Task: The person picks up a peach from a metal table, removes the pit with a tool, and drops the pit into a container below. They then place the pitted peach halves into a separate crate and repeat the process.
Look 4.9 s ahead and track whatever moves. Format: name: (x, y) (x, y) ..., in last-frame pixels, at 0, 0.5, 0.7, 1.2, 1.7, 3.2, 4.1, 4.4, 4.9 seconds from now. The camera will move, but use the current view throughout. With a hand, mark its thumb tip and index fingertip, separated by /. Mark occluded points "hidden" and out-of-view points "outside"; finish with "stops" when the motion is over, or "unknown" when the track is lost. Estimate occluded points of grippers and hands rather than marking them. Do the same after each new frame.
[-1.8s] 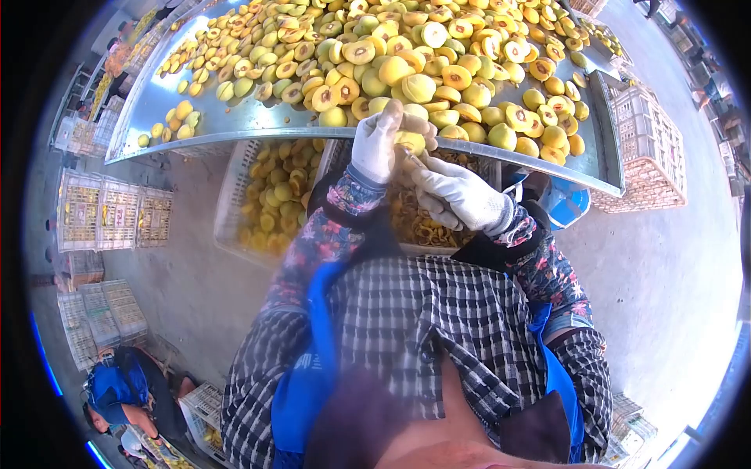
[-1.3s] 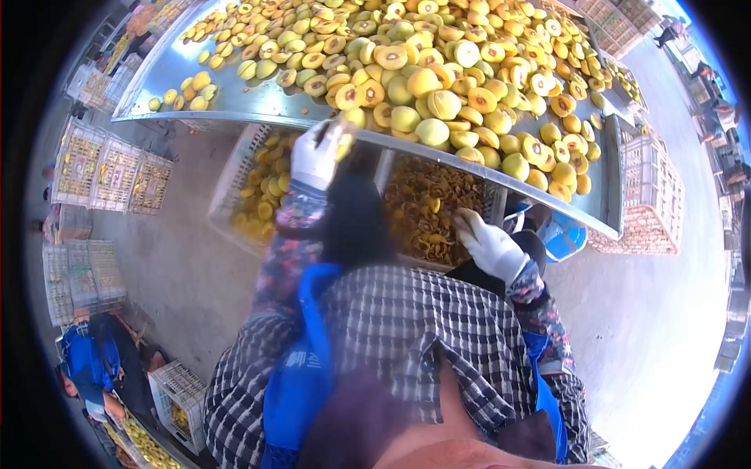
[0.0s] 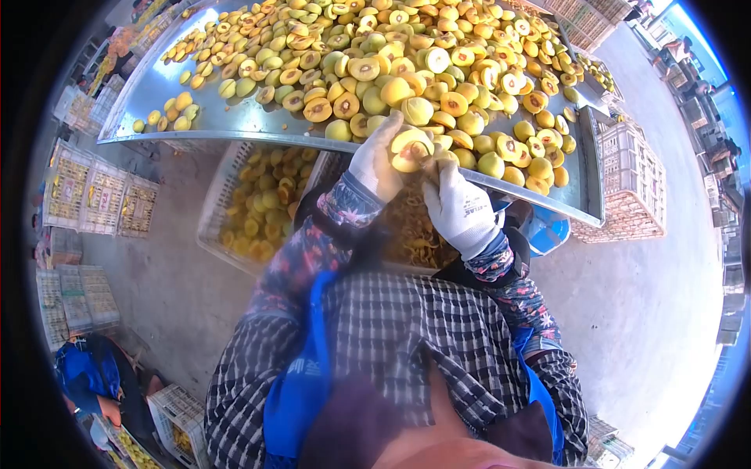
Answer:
pitting knife: (431, 168) (424, 173) (425, 179) (421, 178) (421, 184) (430, 234) (407, 170) (409, 178) (421, 187)
yellow peach half: (411, 149) (416, 152) (417, 158) (419, 160) (422, 168) hidden hidden hidden hidden
yellow peach half: (338, 131) (338, 131) (338, 131) (338, 131) (338, 131) (317, 110) (400, 155) (403, 161) (411, 166)
left hand: (395, 119)/(419, 119) (401, 129)/(422, 133) (402, 133)/(426, 137) (407, 131)/(425, 139) (418, 132)/(432, 144) (354, 134)/(343, 110) (381, 128)/(405, 134) (391, 137)/(408, 141) (401, 131)/(423, 154)
right hand: (427, 185)/(437, 167) (426, 199)/(437, 172) (428, 200)/(435, 174) (426, 195)/(411, 192) (428, 193)/(408, 198) (434, 247)/(438, 228) (408, 191)/(419, 170) (412, 198)/(421, 177) (425, 206)/(426, 188)

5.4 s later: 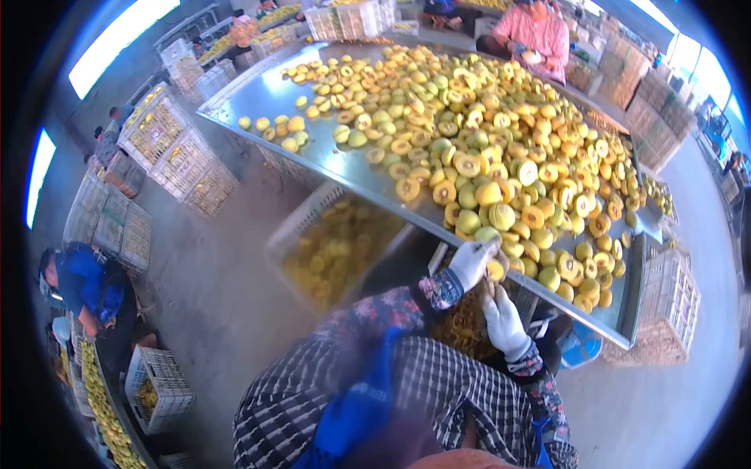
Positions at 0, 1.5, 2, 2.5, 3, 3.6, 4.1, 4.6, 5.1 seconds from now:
pitting knife: (489, 285) (505, 275) (495, 262) (493, 270) (487, 282) (492, 284) (497, 287) (486, 320) (504, 284)
yellow peach half: (468, 222) (475, 231) (494, 248) (498, 249) (487, 266) (493, 265) (465, 253) hidden hidden
yellow peach half: hidden hidden (457, 216) (457, 216) (457, 216) (457, 216) (457, 216) (458, 216) (474, 210)
left hand: (499, 242)/(501, 260) (468, 208)/(486, 220) (481, 231)/(498, 228) (487, 234)/(501, 237) (492, 235)/(498, 246) (498, 236)/(504, 245) (465, 223)/(475, 227) (454, 210)/(441, 199) (469, 203)/(476, 199)
right hand: (487, 299)/(489, 285) (503, 289)/(510, 275) (488, 277)/(499, 263) (488, 286)/(494, 276) (488, 293)/(477, 285) (501, 286)/(485, 296) (507, 296)/(485, 299) (487, 330)/(492, 315) (503, 298)/(504, 287)

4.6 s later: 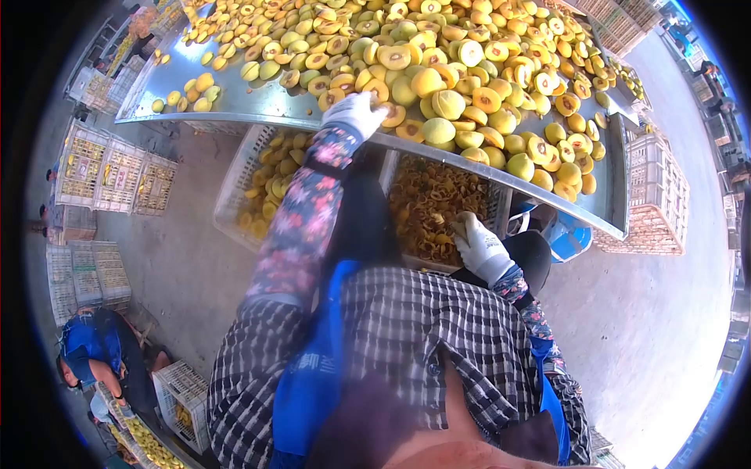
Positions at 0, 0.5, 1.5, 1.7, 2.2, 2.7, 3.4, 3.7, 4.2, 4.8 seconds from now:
pitting knife: (456, 226) (465, 183) (460, 174) (457, 180) (461, 189) (466, 228) (440, 200) (463, 224) (472, 234) (457, 232)
yellow peach half: (392, 115) (404, 102) (456, 156) (450, 163) (462, 171) (427, 170) (441, 174) (431, 168) hidden hidden
yellow peach half: (375, 91) (375, 91) (375, 91) (375, 91) (375, 91) (375, 91) (375, 91) (375, 91) (375, 91) (385, 111)
left hand: (386, 109)/(370, 101) (396, 96)/(406, 89) (443, 117)/(472, 127) (438, 116)/(464, 138) (449, 119)/(466, 147) (413, 123)/(434, 142) (420, 127)/(443, 153) (411, 123)/(438, 148) (357, 104)/(345, 87) (388, 113)/(374, 95)
right hand: (459, 238)/(462, 219) (467, 202)/(465, 187) (462, 197)/(469, 178) (458, 204)/(468, 177) (479, 203)/(459, 219) (473, 240)/(475, 229) (442, 224)/(449, 209) (469, 238)/(478, 227) (474, 246)/(483, 236) (459, 244)/(464, 228)

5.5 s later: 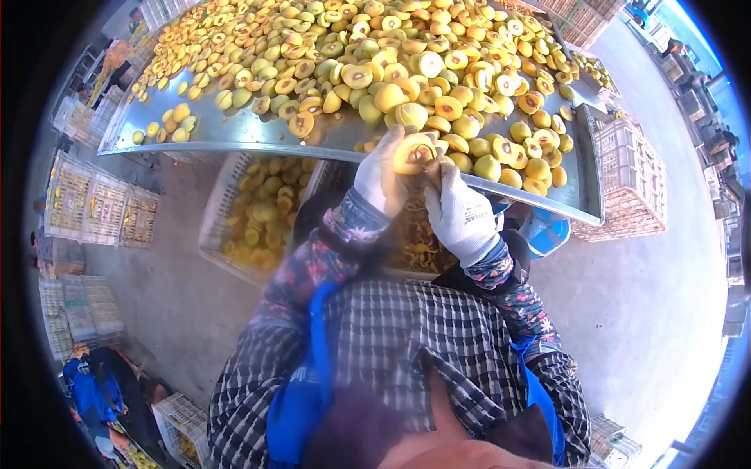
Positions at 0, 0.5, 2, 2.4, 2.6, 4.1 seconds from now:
pitting knife: (432, 169) (431, 180) (434, 227) (447, 242) (430, 234) (424, 191)
yellow peach half: (414, 154) (420, 164) (429, 195) hidden hidden hidden
yellow peach half: (373, 144) (373, 144) (373, 144) (373, 144) (376, 145) (413, 172)
left hand: (395, 132)/(426, 134) (400, 146)/(421, 136) (425, 154)/(436, 171) (303, 156)/(293, 147) (372, 143)/(352, 132) (404, 152)/(423, 149)
right hand: (428, 190)/(437, 167) (430, 202)/(440, 181) (456, 224)/(435, 241) (450, 252)/(453, 244) (434, 247)/(436, 236) (428, 203)/(438, 189)

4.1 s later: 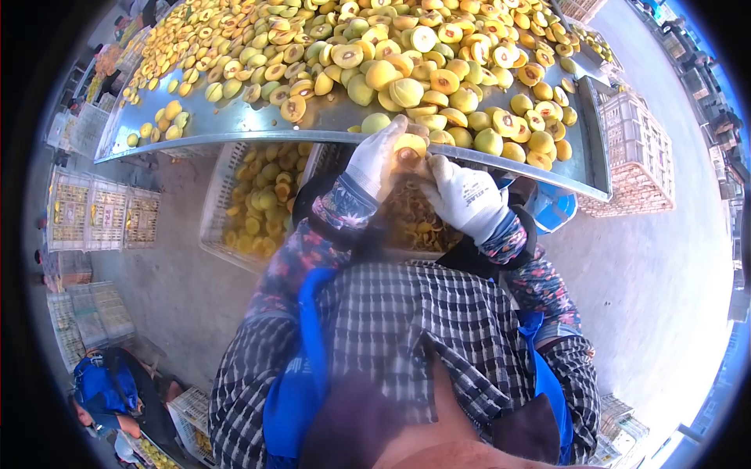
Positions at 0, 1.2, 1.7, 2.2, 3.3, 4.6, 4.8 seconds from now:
pitting knife: (420, 168) (420, 169) (420, 171) (428, 149) (422, 164) (437, 216) (441, 205)
yellow peach half: (408, 149) (415, 148) (412, 149) (411, 130) (413, 145) hidden hidden
greenish peach half: (375, 123) (375, 123) (375, 123) (375, 123) (375, 123) (382, 117) (375, 105)
left hand: (397, 129)/(417, 125) (399, 126)/(422, 134) (395, 125)/(417, 130) (410, 132)/(413, 107) (381, 118)/(411, 118) (397, 127)/(375, 108) (363, 94)/(375, 92)
right hand: (426, 181)/(435, 165) (420, 189)/(430, 163) (423, 191)/(433, 176) (431, 157)/(420, 159) (426, 175)/(415, 183) (439, 229)/(441, 221) (446, 219)/(447, 212)

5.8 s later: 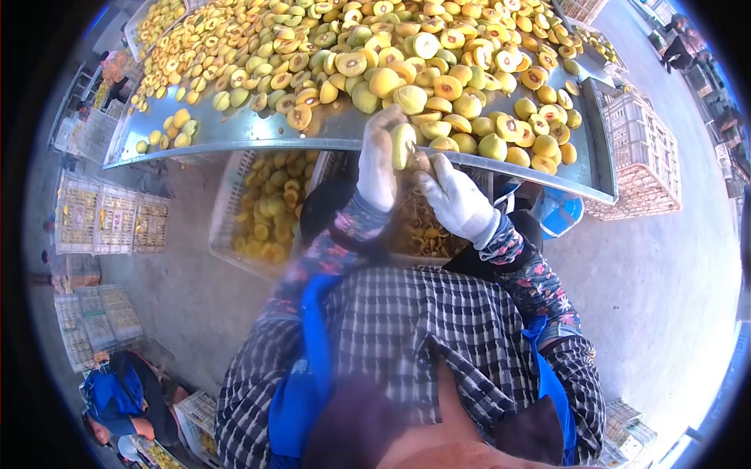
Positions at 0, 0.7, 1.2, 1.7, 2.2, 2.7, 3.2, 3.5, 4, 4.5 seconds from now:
pitting knife: (421, 161) (410, 187) (416, 198) (453, 225) (450, 211) (458, 173) (448, 172) (437, 176) (431, 178) (429, 184)
greenish peach half: (402, 145) (405, 166) (413, 171) hidden hidden hidden hidden hidden hidden hidden
yellow peach half: hidden hidden hidden hidden (302, 105) (403, 134) (430, 157) (427, 159) (426, 155) (423, 165)
left hand: (377, 128)/(402, 116) (386, 114)/(416, 150) (385, 122)/(417, 143) (279, 136)/(265, 129) (312, 111)/(296, 105) (371, 117)/(407, 119) (410, 130)/(442, 132) (409, 124)/(430, 134) (407, 128)/(431, 140) (407, 119)/(426, 143)
right hand: (420, 181)/(428, 169) (411, 202)/(413, 188) (430, 192)/(411, 212) (458, 238)/(457, 216) (456, 224)/(456, 205) (460, 197)/(466, 166) (447, 195)/(458, 171) (436, 201)/(448, 174) (434, 203)/(442, 175) (429, 197)/(417, 190)

